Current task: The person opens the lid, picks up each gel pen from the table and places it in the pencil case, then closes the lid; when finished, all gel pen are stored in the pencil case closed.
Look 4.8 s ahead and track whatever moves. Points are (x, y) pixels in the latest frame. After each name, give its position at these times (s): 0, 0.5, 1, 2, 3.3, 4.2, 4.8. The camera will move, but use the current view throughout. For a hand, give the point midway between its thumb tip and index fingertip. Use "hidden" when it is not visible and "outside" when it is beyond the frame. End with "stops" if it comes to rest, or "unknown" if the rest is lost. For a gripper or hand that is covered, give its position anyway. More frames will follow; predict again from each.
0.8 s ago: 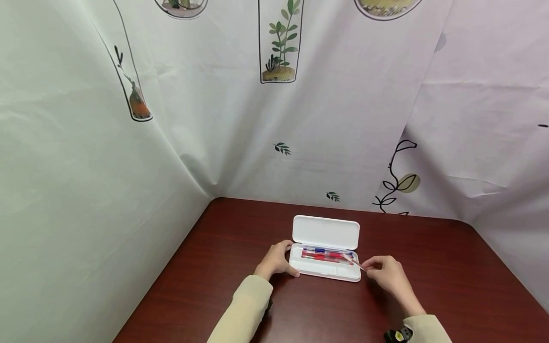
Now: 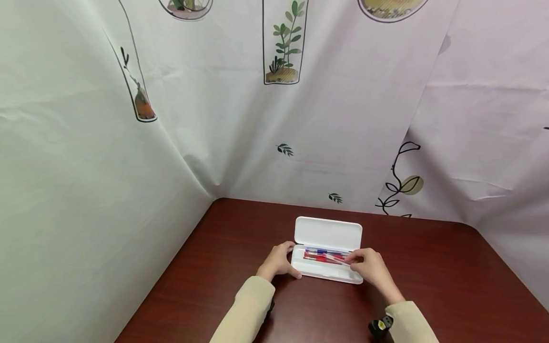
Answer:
red gel pen: (340, 260) (329, 258) (323, 258) (324, 258) (324, 258) (324, 258) hidden
white pencil case lid: (329, 233) (329, 233) (329, 233) (329, 233) (327, 235) (328, 246) (327, 258)
right hand: (348, 268) (337, 265) (331, 264) (335, 240) (330, 227) (329, 249) (327, 270)

